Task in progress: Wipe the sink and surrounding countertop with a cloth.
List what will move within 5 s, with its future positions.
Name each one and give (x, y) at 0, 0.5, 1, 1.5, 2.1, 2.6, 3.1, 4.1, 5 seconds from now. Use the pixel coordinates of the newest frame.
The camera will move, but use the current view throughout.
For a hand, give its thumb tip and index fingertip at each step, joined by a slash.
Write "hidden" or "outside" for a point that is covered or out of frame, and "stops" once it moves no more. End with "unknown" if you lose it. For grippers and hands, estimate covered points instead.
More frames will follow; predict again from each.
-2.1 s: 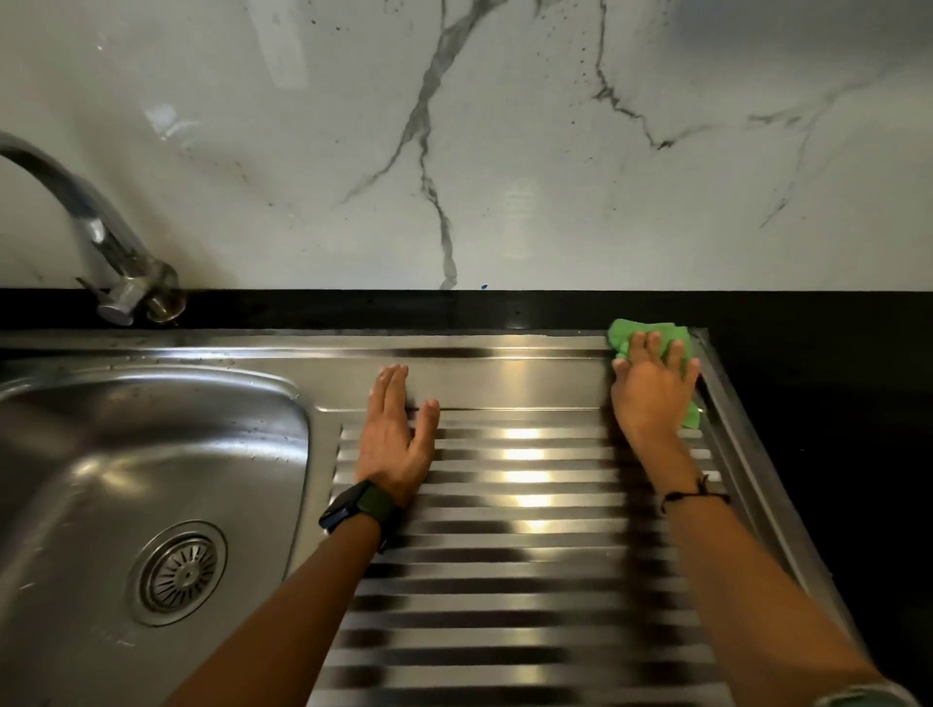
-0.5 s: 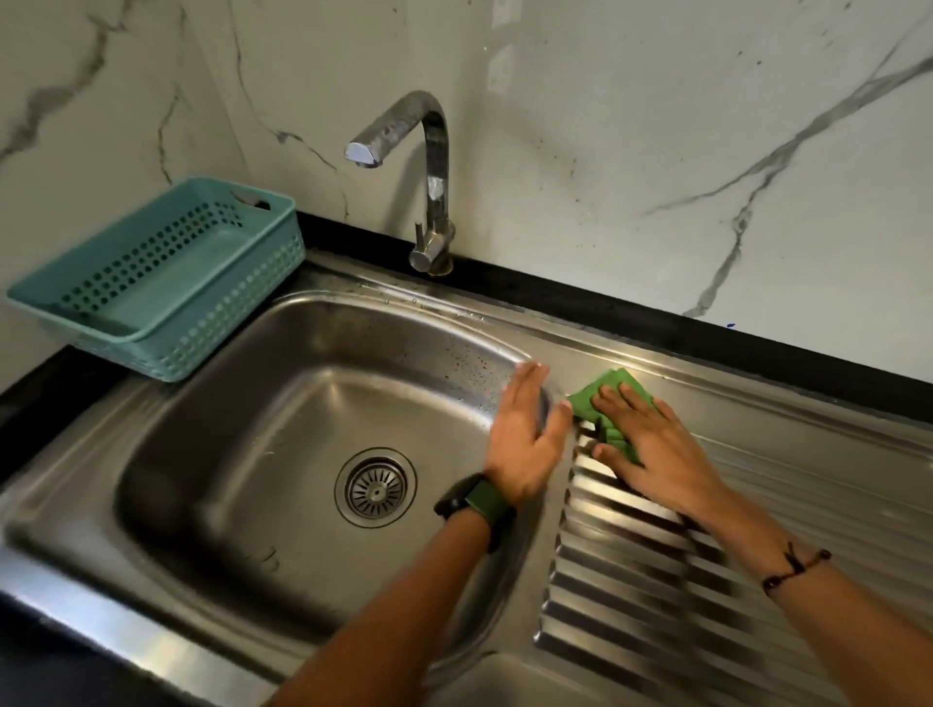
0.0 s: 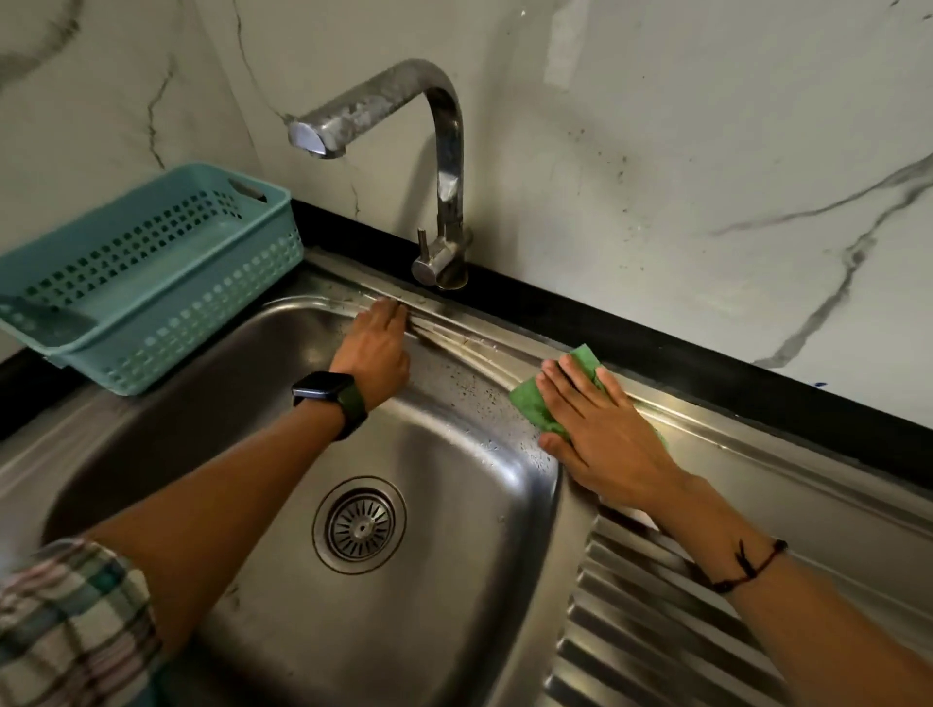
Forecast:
green cleaning cloth: (566, 392) (483, 343) (437, 335) (388, 299) (340, 287) (422, 336) (355, 292) (574, 362) (624, 660)
left hand: (399, 348)/(401, 305) (359, 325)/(372, 278) (330, 299)/(344, 250) (349, 266)/(342, 252) (263, 330)/(288, 293) (300, 347)/(321, 292) (323, 331)/(347, 279) (537, 371)/(574, 327) (594, 516)/(632, 471)
right hand: (538, 433)/(539, 366) (462, 390)/(461, 323) (410, 385)/(421, 312) (331, 321)/(327, 277) (301, 316)/(311, 272) (439, 375)/(421, 308) (341, 329)/(334, 282) (527, 407)/(535, 348) outside/(590, 658)

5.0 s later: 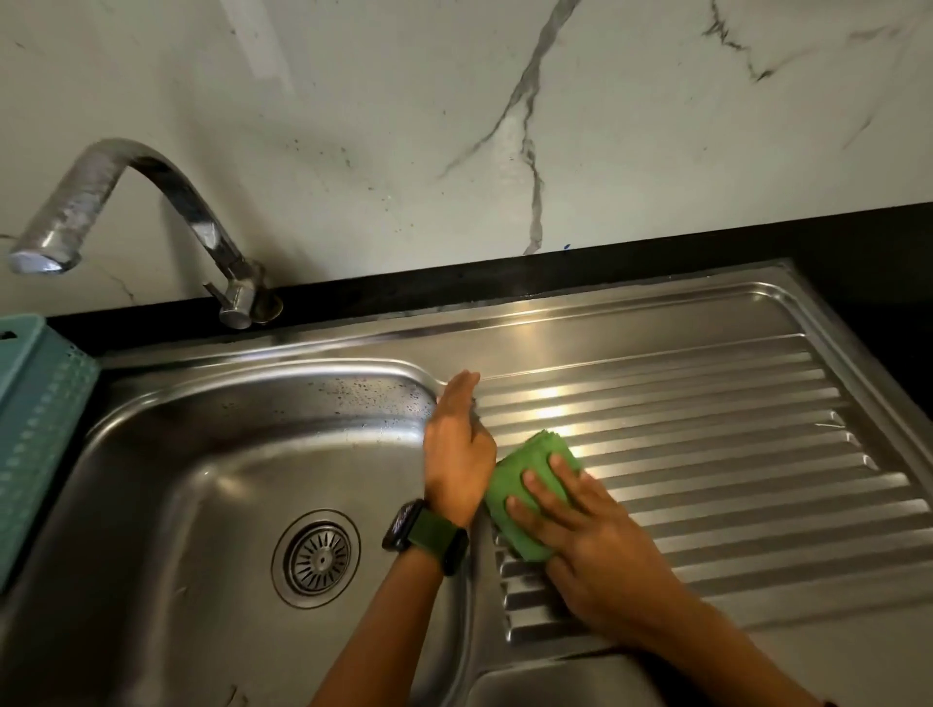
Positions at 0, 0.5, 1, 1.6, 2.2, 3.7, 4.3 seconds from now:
green cleaning cloth: (534, 491) (460, 377) (694, 361) (496, 349) (773, 311) (627, 342) (501, 367)
left hand: (468, 418)/(477, 373) (453, 455)/(452, 397) (533, 442)/(521, 398) (544, 430)/(496, 379) (555, 433)/(511, 381) (549, 433)/(500, 380) (550, 433)/(489, 377)
right hand: (537, 550)/(518, 507) (430, 409)/(432, 354) (685, 357)/(678, 323) (468, 380)/(463, 339) (775, 337)/(769, 301) (573, 372)/(582, 315) (462, 412)/(433, 377)

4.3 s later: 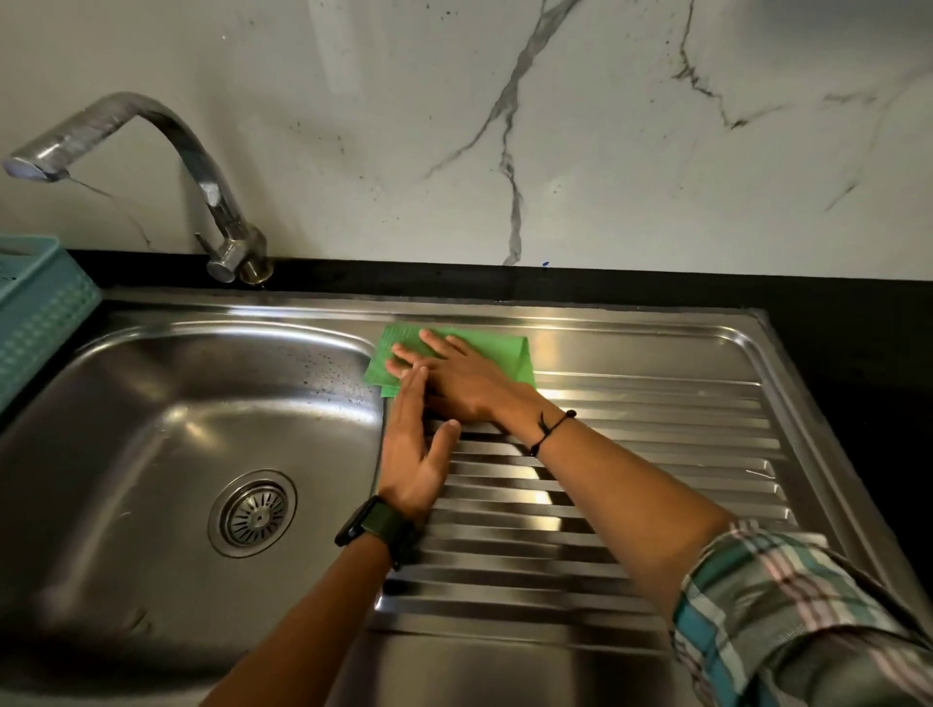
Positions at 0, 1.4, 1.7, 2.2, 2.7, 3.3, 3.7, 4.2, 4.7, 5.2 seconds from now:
green cleaning cloth: (452, 360) (624, 408) (782, 435) (499, 420) (764, 446) (475, 465) (691, 484) (713, 512) (471, 508) (718, 506)
left hand: (459, 416)/(426, 361) (450, 420)/(433, 372) (454, 420)/(437, 374) (452, 420)/(437, 370) (454, 424)/(441, 378) (433, 423)/(438, 386) (459, 459)/(465, 420) (426, 497)/(428, 455) (415, 471)/(421, 439) (467, 566)/(458, 512)
right hand: (404, 395)/(387, 358) (605, 417)/(586, 387) (736, 423)/(739, 415) (443, 443)/(430, 404) (724, 455)/(727, 420) (418, 486)/(421, 459) (661, 493)/(643, 458) (671, 510)/(687, 492) (391, 524)/(389, 481) (682, 520)/(689, 494)

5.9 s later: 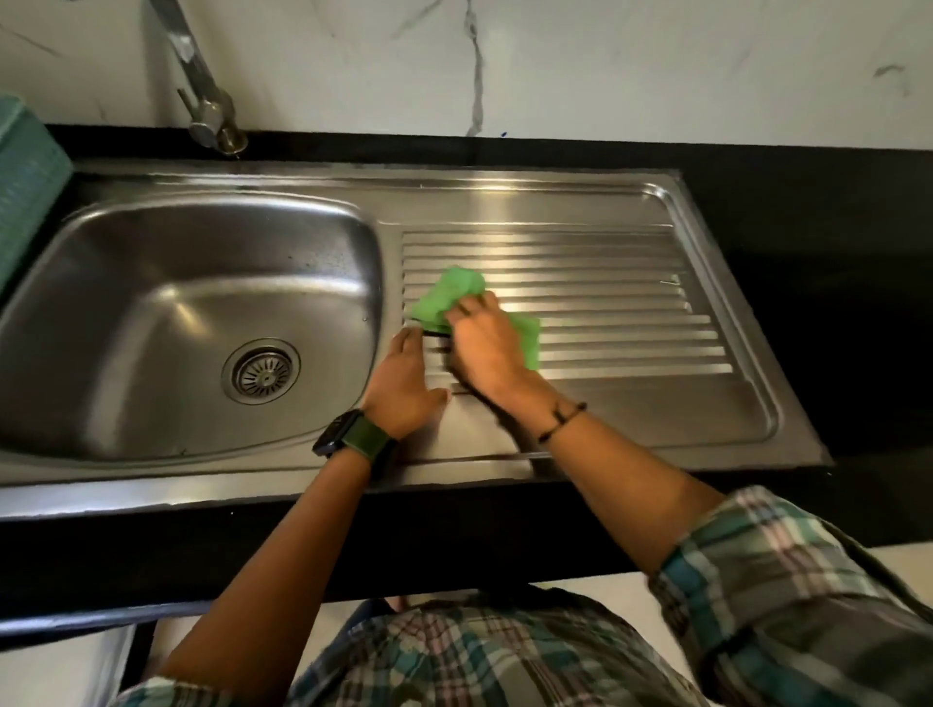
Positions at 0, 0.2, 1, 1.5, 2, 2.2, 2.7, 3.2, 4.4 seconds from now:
green cleaning cloth: (471, 312) (457, 312) (441, 341) (682, 338) (570, 342) (443, 353) (566, 378) (699, 378) (402, 433)
left hand: (450, 390)/(424, 325) (450, 394)/(427, 325) (436, 410)/(418, 327) (439, 407)/(420, 318) (438, 416)/(417, 329) (432, 420)/(423, 327) (427, 441)/(419, 353) (428, 442)/(422, 359) (239, 477)/(219, 428)
right hand: (459, 333)/(449, 316) (459, 337)/(439, 316) (411, 360)/(409, 348) (697, 359)/(679, 336) (553, 376)/(551, 347) (439, 404)/(433, 372) (580, 407)/(557, 375) (714, 408)/(687, 381) (421, 457)/(403, 458)

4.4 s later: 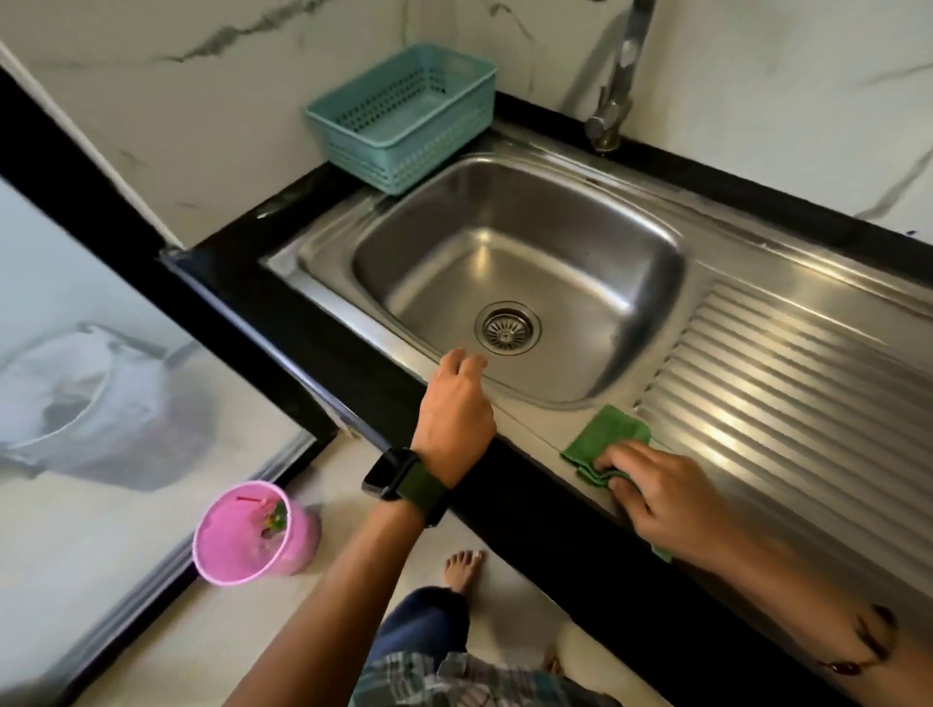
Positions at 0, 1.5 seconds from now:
green cleaning cloth: (611, 452) (355, 132)
left hand: (476, 392)/(484, 349) (293, 194)/(310, 147)
right hand: (614, 484)/(596, 473) (353, 71)/(339, 57)

